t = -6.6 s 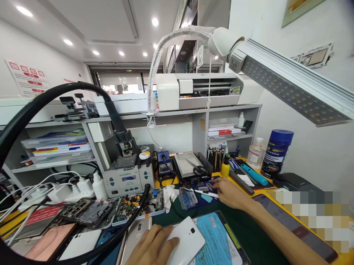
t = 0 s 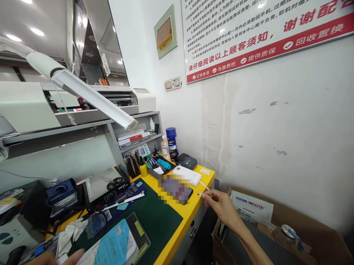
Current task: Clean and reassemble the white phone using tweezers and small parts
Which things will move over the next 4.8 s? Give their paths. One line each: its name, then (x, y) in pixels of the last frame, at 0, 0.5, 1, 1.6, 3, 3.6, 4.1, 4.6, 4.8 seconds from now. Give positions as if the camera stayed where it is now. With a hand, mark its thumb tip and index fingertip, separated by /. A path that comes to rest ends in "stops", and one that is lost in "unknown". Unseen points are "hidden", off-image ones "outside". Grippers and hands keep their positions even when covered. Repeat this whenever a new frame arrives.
white charging cable: (206, 188) (203, 187) (203, 187) (204, 187) (204, 187) (200, 184) (198, 185) stops
right hand: (202, 193)/(202, 197) (199, 199)/(196, 201) (204, 203)/(197, 204) (199, 200)/(197, 197) (199, 203)/(194, 199) (195, 196)/(198, 201) (195, 194)/(196, 202) (195, 194)/(196, 199) (195, 193)/(196, 198)

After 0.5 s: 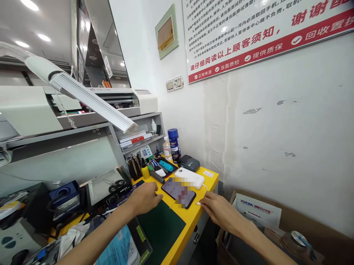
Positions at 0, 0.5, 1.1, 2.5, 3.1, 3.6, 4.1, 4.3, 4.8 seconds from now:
white charging cable: (206, 191) (207, 191) (208, 190) (207, 190) (203, 188) (201, 189) (201, 189) (200, 190) (199, 193)
left hand: (162, 194)/(157, 194) (170, 196)/(168, 186) (172, 194)/(168, 185) (171, 193)/(168, 185) (168, 191)/(167, 186) (167, 189)/(166, 183) (168, 189)/(167, 183) (169, 187)/(168, 182) (170, 183)/(168, 180)
right hand: (202, 203)/(199, 206) (208, 208)/(201, 208) (202, 204)/(200, 201) (202, 207)/(197, 203) (198, 200)/(201, 205) (198, 198)/(199, 206) stops

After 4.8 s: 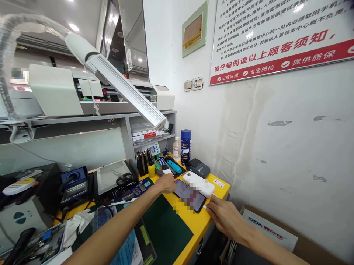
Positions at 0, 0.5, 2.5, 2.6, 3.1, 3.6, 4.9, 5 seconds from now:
white phone: hidden hidden outside outside outside (48, 240) (48, 246) (45, 249)
right hand: (209, 207)/(209, 213) (210, 208)/(211, 212) (64, 255)/(76, 254) (54, 257)/(68, 246) outside/(59, 238) (55, 222)/(76, 219) (60, 252)/(72, 247) (59, 244)/(69, 248)

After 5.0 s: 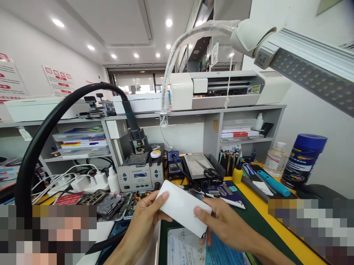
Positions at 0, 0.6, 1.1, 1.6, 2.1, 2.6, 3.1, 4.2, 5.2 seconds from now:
white phone: (185, 209) (164, 207) (162, 208) (156, 206) (152, 205) (151, 204) (155, 207) (166, 226) (160, 228)
white cleaning cloth: (180, 195) (180, 195) (180, 195) (180, 195) (180, 195) (178, 189) (190, 189) (194, 207) (193, 226)
left hand: (170, 192)/(176, 188) (167, 196)/(165, 189) (165, 194)/(163, 193) (161, 193)/(159, 192) (155, 191)/(156, 189) (155, 192)/(153, 189) (158, 193)/(158, 193) (173, 206)/(176, 206) (168, 213)/(178, 209)
right hand: (196, 213)/(197, 219) (225, 173)/(225, 181) (228, 200)/(230, 199) (226, 194)/(228, 194) (203, 191)/(199, 196) (174, 189)/(175, 184) (196, 176)/(194, 184) (202, 205)/(199, 203) (191, 219)/(193, 217)

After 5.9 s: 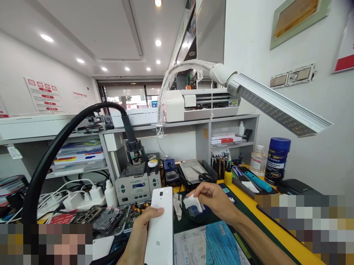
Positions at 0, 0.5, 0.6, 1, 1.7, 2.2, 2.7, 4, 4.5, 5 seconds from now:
white phone: (160, 227) (163, 224) (165, 222) (166, 219) (172, 227) (168, 224) (174, 230) (174, 227) (175, 237) (175, 237)
white cleaning cloth: (193, 203) (193, 209) (193, 209) (183, 219) (186, 218) (183, 245) (189, 206) (180, 245) (184, 206) (186, 209)
left hand: (165, 206)/(169, 206) (168, 204)/(171, 207) (169, 204)/(171, 205) (168, 202)/(169, 205) (176, 203)/(181, 207) (172, 203)/(173, 209) (179, 207)/(184, 214) (179, 204)/(180, 221) (178, 206)/(186, 228) (180, 214)/(188, 218)
right hand: (193, 194)/(194, 197) (195, 195)/(190, 198) (194, 194)/(189, 198) (183, 212)/(182, 212) (183, 209)/(190, 216) (181, 246)/(191, 246) (186, 203)/(187, 211) (179, 250)/(190, 256) (186, 200)/(187, 215) (186, 200)/(185, 212)

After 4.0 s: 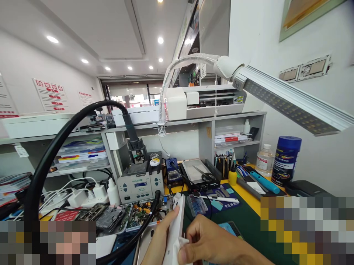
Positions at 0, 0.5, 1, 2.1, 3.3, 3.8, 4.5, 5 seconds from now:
white phone: (176, 230) (176, 240) (177, 240) (176, 236) (170, 223) (170, 223) (171, 225) (179, 228)
white cleaning cloth: (181, 250) (186, 209) (188, 211) (191, 218) (188, 251) (189, 254) (187, 243) (194, 212)
left hand: (181, 205)/(182, 223) (180, 208)/(188, 231) (182, 216)/(190, 220) (186, 210)/(188, 212) (172, 201)/(176, 204) (169, 199)/(171, 195) (171, 201)/(175, 197) (182, 210)/(182, 200)
right hand: (181, 255)/(192, 261) (188, 202)/(189, 217) (188, 202)/(187, 214) (188, 201)/(189, 216) (180, 246)/outside (182, 256)/outside (182, 240)/(191, 253) (191, 205)/(196, 221)

